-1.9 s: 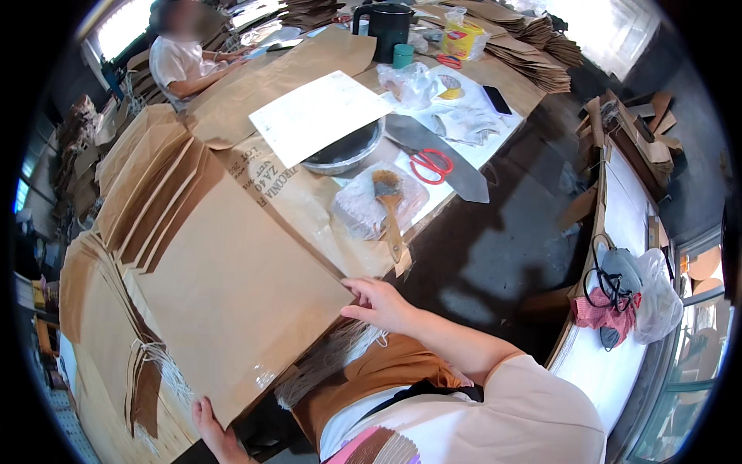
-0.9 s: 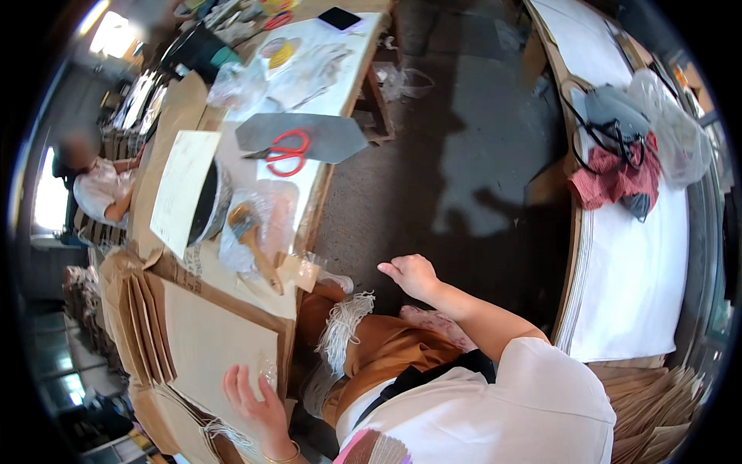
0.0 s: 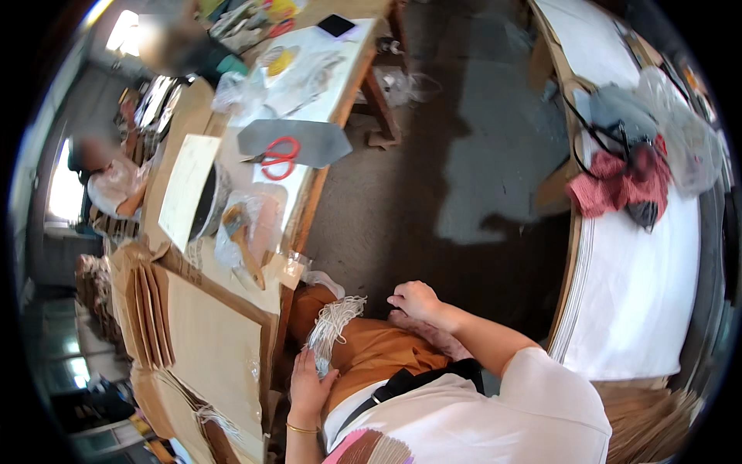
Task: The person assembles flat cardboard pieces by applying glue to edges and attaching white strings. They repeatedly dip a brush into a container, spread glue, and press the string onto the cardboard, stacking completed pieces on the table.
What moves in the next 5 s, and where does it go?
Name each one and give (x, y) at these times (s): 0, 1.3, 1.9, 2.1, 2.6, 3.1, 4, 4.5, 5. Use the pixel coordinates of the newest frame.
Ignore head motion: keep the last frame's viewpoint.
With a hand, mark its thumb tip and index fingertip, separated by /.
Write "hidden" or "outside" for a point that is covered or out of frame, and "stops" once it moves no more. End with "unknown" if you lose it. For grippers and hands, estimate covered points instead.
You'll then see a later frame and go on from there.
white tissue: hidden hidden (264, 345) (290, 392) (252, 401) (258, 359) (247, 388) (261, 411) (277, 428)
left hand: (336, 373)/(314, 353) (275, 378)/(269, 363) (279, 356)/(273, 339) (297, 396)/(292, 382) (281, 416)/(247, 410) (283, 415)/(248, 408) (279, 418)/(244, 412) (273, 427)/(269, 416) (291, 444)/(283, 430)
right hand: (391, 299)/(399, 301) (276, 57)/(278, 55) (278, 355)/(255, 348) (299, 386)/(277, 390) (270, 411)/(259, 410) (277, 364)/(262, 365) (234, 375)/(234, 377) (264, 398)/(249, 401) (283, 420)/(268, 424)

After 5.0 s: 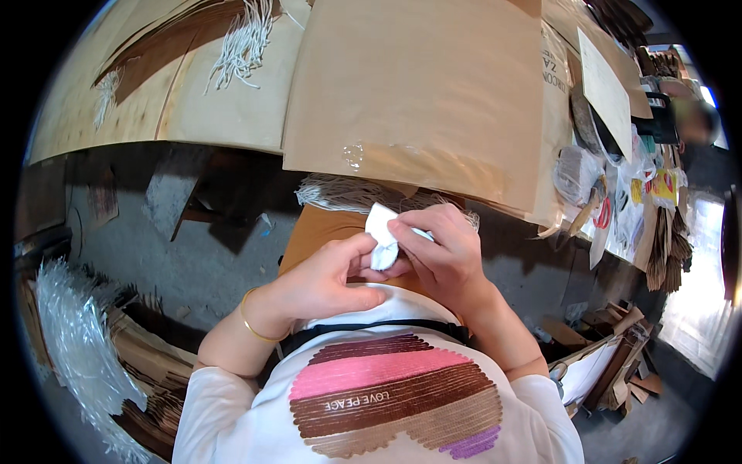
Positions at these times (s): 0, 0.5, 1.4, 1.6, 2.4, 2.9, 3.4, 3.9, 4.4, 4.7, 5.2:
white tissue: (386, 234) (343, 162) (381, 168) (416, 185) (464, 181) (483, 174) (450, 202) (489, 174) (472, 169) (360, 149) (481, 190)
left hand: (378, 280)/(395, 253) (317, 142)/(328, 111) (341, 126)/(350, 93) (337, 126)/(345, 91) (334, 125)/(342, 91) stops
right hand: (411, 245)/(400, 223) (364, 175)/(357, 158) (402, 185)/(395, 174) (440, 195)/(427, 179) (474, 197)/(464, 183) (497, 192)/(492, 178) (473, 212)/(468, 200) (502, 182)/(497, 172) (473, 186)/(472, 171) (371, 182)/(370, 172) (490, 203)/(487, 197)

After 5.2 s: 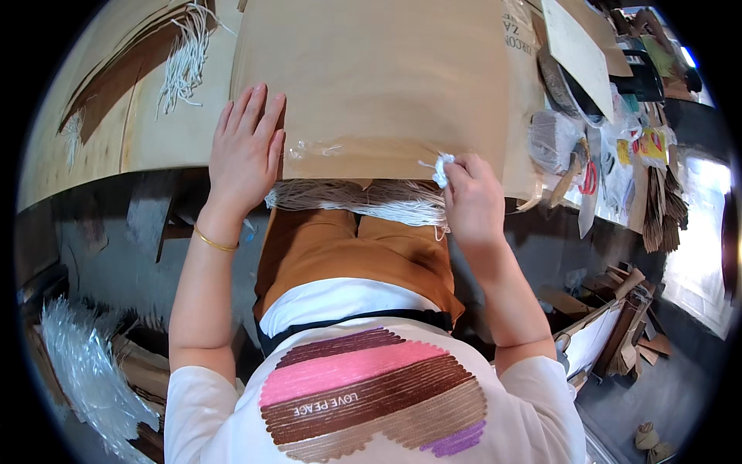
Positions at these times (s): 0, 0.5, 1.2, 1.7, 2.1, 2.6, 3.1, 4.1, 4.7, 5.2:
brown paper bag with glue-smeared edge: (371, 72) (371, 72) (371, 72) (371, 72) (371, 72) (371, 72) (371, 72) (444, 50) (704, 320) outside
white tissue: (443, 169) (316, 138) (447, 178) (442, 224) (521, 209) (436, 239) (422, 245) (574, 242) (651, 441) outside
left hand: (275, 128)/(281, 91) (279, 128)/(283, 92) (280, 127)/(282, 91) (272, 133)/(274, 98) (324, 177)/(330, 132) (443, 255)/(439, 213) (413, 247)/(410, 219) (237, 161)/(238, 149) (320, 139)/(364, 88) (656, 438)/(669, 412)
right hand: (455, 182)/(451, 176) (346, 165)/(330, 146) (455, 201)/(451, 191) (460, 229)/(449, 215) (533, 224)/(527, 202) (453, 237)/(456, 234) (426, 251)/(441, 231) (575, 243)/(577, 191) unknown

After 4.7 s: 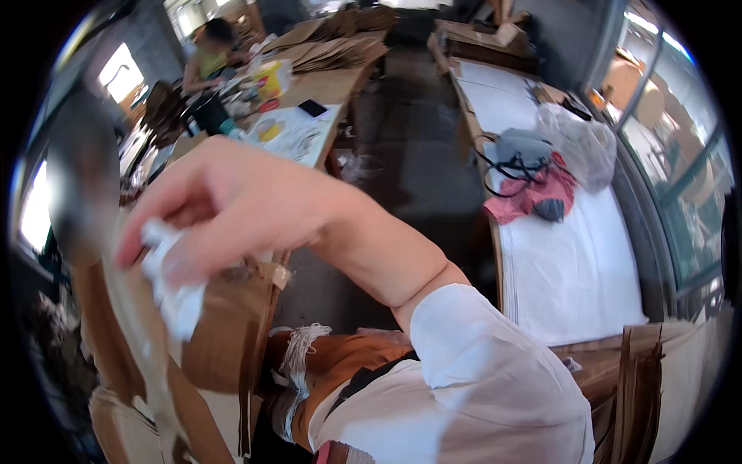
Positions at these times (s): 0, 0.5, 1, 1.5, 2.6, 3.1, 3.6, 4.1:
brown paper bag with glue-smeared edge: (133, 307) (606, 114) (613, 284) (506, 271) (506, 271) hidden hidden hidden
white tissue: (174, 278) (629, 253) (558, 270) (357, 271) (278, 205) (252, 191) hidden hidden
stack of brown paper bags: (215, 336) (215, 336) (215, 336) (215, 336) (215, 336) (215, 336) (138, 386) (146, 398)
left hand: (177, 442)/(174, 425) (393, 9)/(379, 6) (272, 322)/(257, 289) (270, 421)/(251, 406) (259, 448)/(227, 446) (261, 457)/(228, 451) (204, 434)/(208, 436) (203, 432)/(205, 430)
right hand: (175, 289)/(135, 261) (640, 253)/(644, 230) (564, 271)/(567, 271) (360, 269)/(358, 259) (279, 204)/(278, 200) (244, 180)/(245, 171) (224, 324)/(217, 305) (214, 320)/(216, 313)

